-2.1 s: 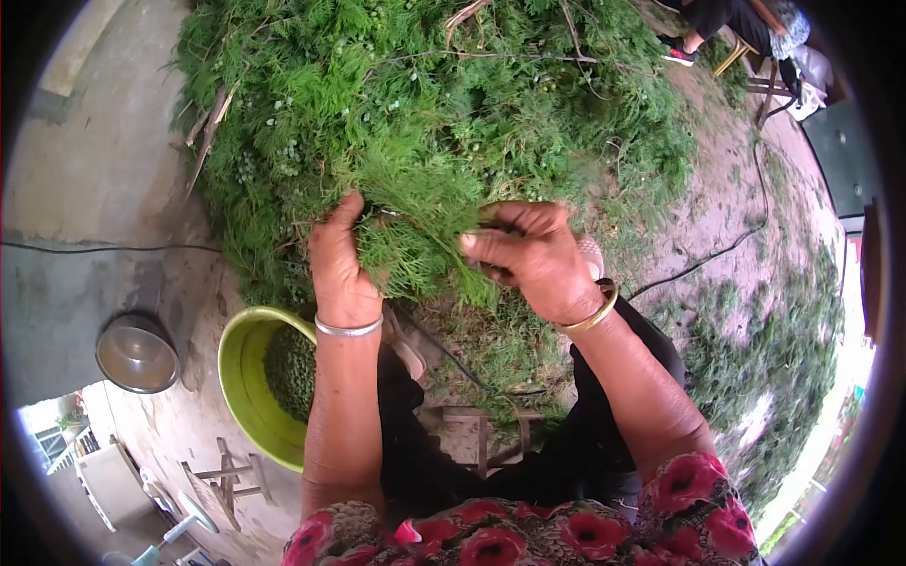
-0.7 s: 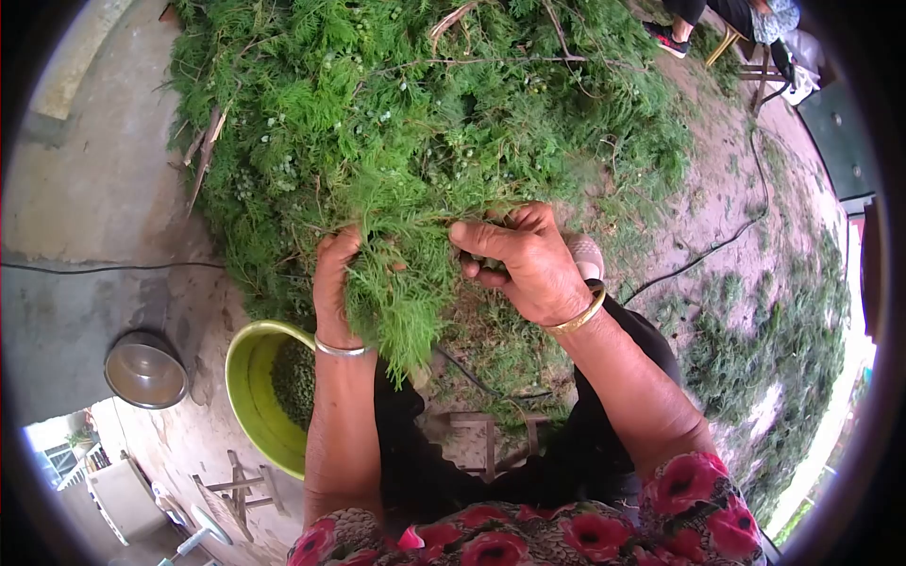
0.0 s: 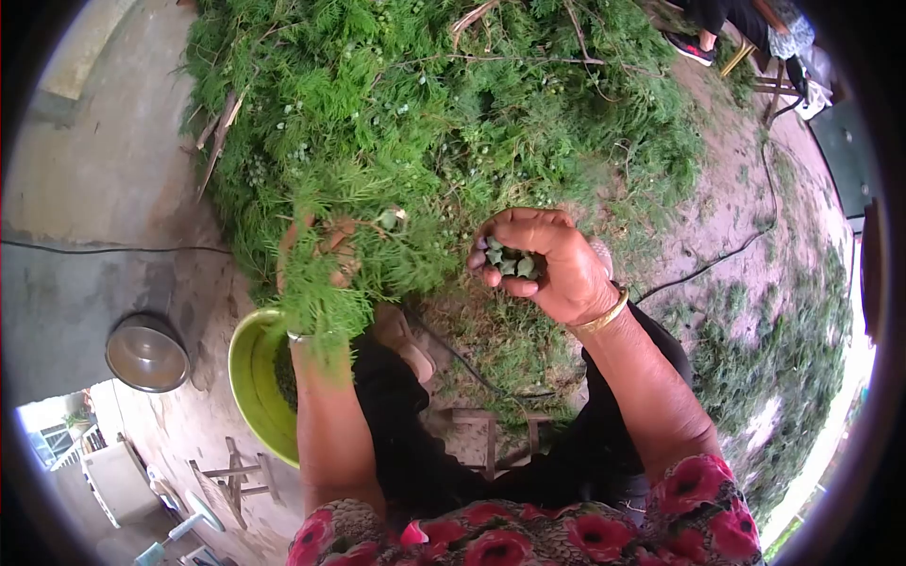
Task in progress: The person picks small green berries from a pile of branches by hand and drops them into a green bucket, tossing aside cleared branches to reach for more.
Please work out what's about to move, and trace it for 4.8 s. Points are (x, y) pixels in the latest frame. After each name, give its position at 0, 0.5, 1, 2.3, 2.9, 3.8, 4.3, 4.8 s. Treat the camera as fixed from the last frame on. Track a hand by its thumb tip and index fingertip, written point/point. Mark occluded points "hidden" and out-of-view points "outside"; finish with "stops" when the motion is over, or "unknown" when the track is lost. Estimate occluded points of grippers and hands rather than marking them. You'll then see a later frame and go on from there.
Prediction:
small green cypress sprig: (354, 255) (398, 275) (353, 186) hidden hidden hidden hidden hidden
handful of green berries: (511, 262) (495, 284) (549, 222) hidden (528, 230) hidden hidden hidden
left hand: (285, 231)/(311, 213) (367, 211)/(378, 207) (296, 204)/(305, 197) (454, 245)/(447, 245) (505, 254)/(510, 256) (459, 279)/(464, 299) (537, 393)/(538, 374) (518, 332)/(526, 305)
right hand: (503, 238)/(484, 242) (466, 254)/(467, 262) (556, 193)/(546, 197) (465, 233)/(471, 248) (525, 192)/(516, 206) (412, 249)/(387, 276) (584, 230)/(572, 242) (619, 213)/(592, 231)

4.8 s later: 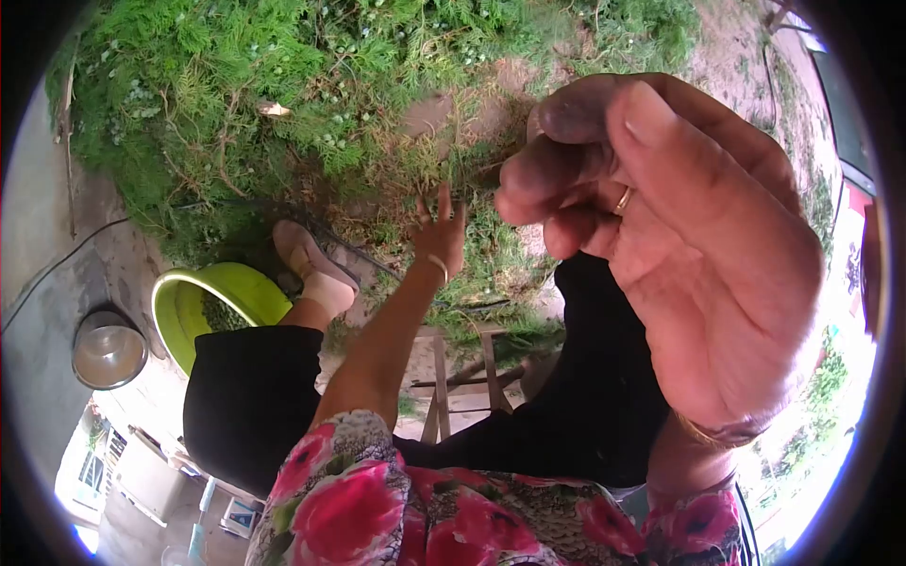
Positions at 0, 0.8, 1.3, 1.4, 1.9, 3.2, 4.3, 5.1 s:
left hand: (449, 241)/(458, 202) (433, 185)/(432, 184) (408, 198)/(408, 203) (405, 196)/(409, 194) (445, 169)/(446, 155) (405, 124)/(405, 113) (326, 146)/(322, 147) (291, 140)/(282, 145)
right hand: (667, 92)/(555, 133) (646, 99)/(561, 140) (663, 87)/(577, 121) (663, 82)/(581, 110) (672, 94)/(604, 110) (590, 88)/(555, 153) (568, 95)/(523, 143) (505, 66)/(475, 133)

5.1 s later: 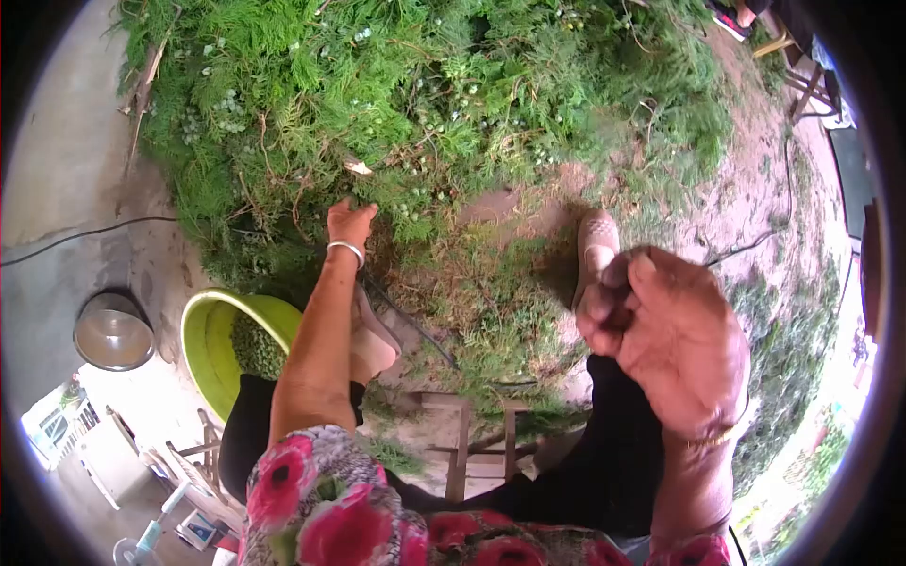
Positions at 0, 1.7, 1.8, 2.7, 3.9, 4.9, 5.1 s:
long cypress branch with berries: hidden (594, 171) (585, 140) (503, 184) (522, 185) (482, 222) (482, 222)
left hand: (374, 203)/(362, 203) (435, 426)/(411, 410) (315, 403)/(272, 374) (384, 251)/(357, 224) (273, 237)/(281, 242) (378, 264)/(352, 253) (392, 277)/(350, 288)
right hand: (651, 253)/(620, 282) (555, 218)/(559, 228) (559, 186)/(569, 211) (427, 297)/(481, 332) (464, 273)/(510, 325) (413, 338)/(441, 364) (428, 330)/(443, 355)

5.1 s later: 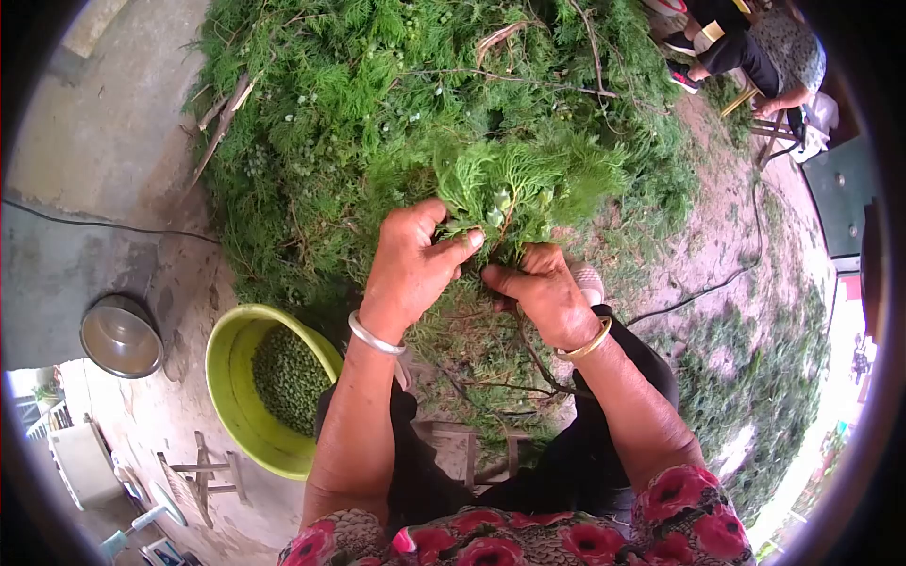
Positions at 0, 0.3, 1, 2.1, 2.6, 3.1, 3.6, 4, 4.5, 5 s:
handful of green berries: hidden hidden (391, 204) hidden (410, 223) hidden hidden hidden hidden hidden
left hand: (480, 235)/(460, 240) (479, 230)/(461, 245) (366, 185)/(406, 182) (447, 206)/(439, 220) (365, 175)/(425, 185) (436, 200)/(436, 202) (471, 240)/(466, 245) (471, 229)/(470, 221) (432, 190)/(428, 182) (483, 225)/(469, 204)
right hand: (488, 273)/(495, 287) (489, 269)/(498, 287) (513, 231)/(519, 241) (489, 258)/(508, 277) (499, 246)/(496, 250) (488, 258)/(490, 266) (480, 281)/(475, 281) (487, 269)/(484, 272) (488, 254)/(507, 273) (476, 271)/(488, 287)

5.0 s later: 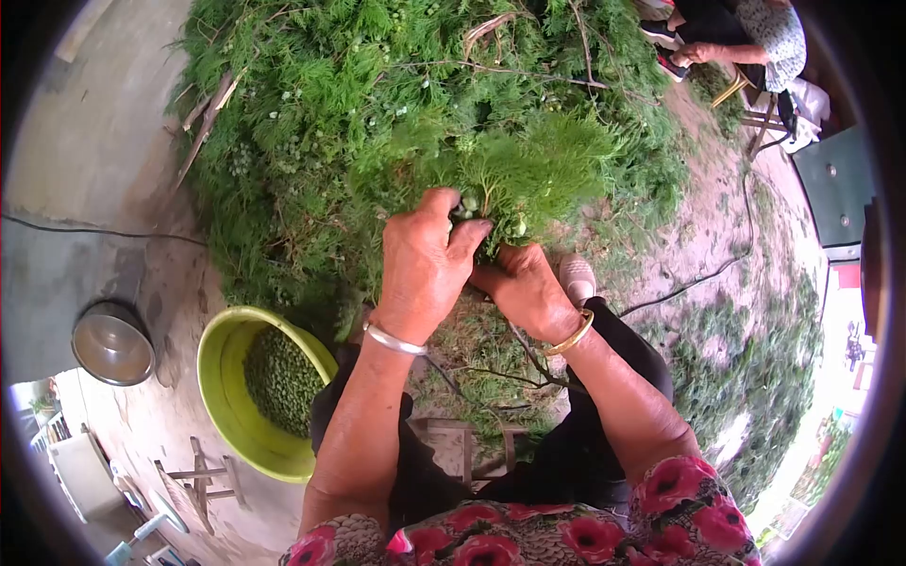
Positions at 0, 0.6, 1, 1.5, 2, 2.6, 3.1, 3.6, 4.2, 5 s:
long cypress branch with berries: (512, 212) (515, 195) (530, 191) (523, 205) (522, 195) (534, 213) (521, 212) stops
handful of green berries: hidden hidden (418, 227) (427, 240) (436, 253) hidden hidden (433, 260) (467, 249) (458, 256)
left hand: (476, 220)/(460, 198) (450, 201)/(452, 215) (391, 184)/(429, 190) (466, 203)/(463, 197) (442, 204)/(453, 193) (488, 234)/(480, 225) (489, 251)/(484, 238) (441, 203)/(456, 195) (499, 237)/(489, 214) (471, 226)/(476, 215)
right hand: (469, 267)/(482, 283) (482, 260)/(478, 258) (500, 241)/(513, 263) (474, 265)/(497, 287) (498, 224)/(490, 243) (494, 268)/(510, 259) (504, 238)/(499, 228) (507, 238)/(521, 245) (507, 257)/(530, 266) (498, 228)/(525, 252)

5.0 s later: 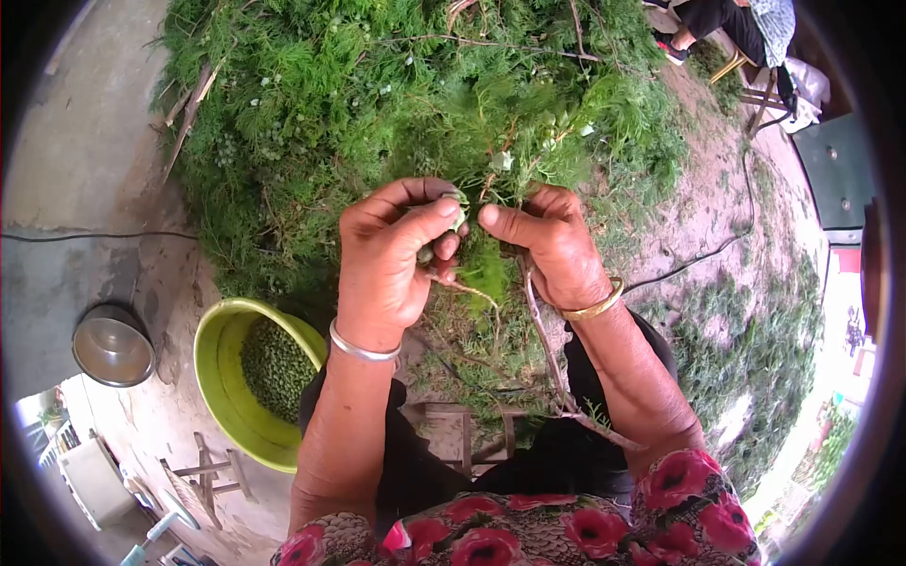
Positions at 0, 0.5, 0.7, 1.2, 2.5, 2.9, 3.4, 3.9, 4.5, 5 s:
long cypress branch with berries: (512, 184) (515, 188) (512, 186) (520, 186) (511, 192) (500, 194) (493, 209) (482, 189) (536, 184) (521, 187)
left hand: (449, 204)/(455, 192) (456, 211)/(461, 201) (449, 208)/(452, 198) (430, 201)/(449, 188) (204, 369)/(178, 357) (445, 224)/(438, 193) (474, 219)/(459, 200) (464, 217)/(460, 207) (511, 225)/(513, 206) (459, 185)/(447, 169)
right hand: (480, 205)/(511, 231) (488, 219)/(510, 244) (481, 206)/(507, 239) (488, 206)/(516, 244) (493, 220)/(530, 252) (456, 256)/(474, 254) (459, 270)/(478, 268) (494, 213)/(494, 198) (530, 193)/(529, 187) (525, 195)/(523, 190)

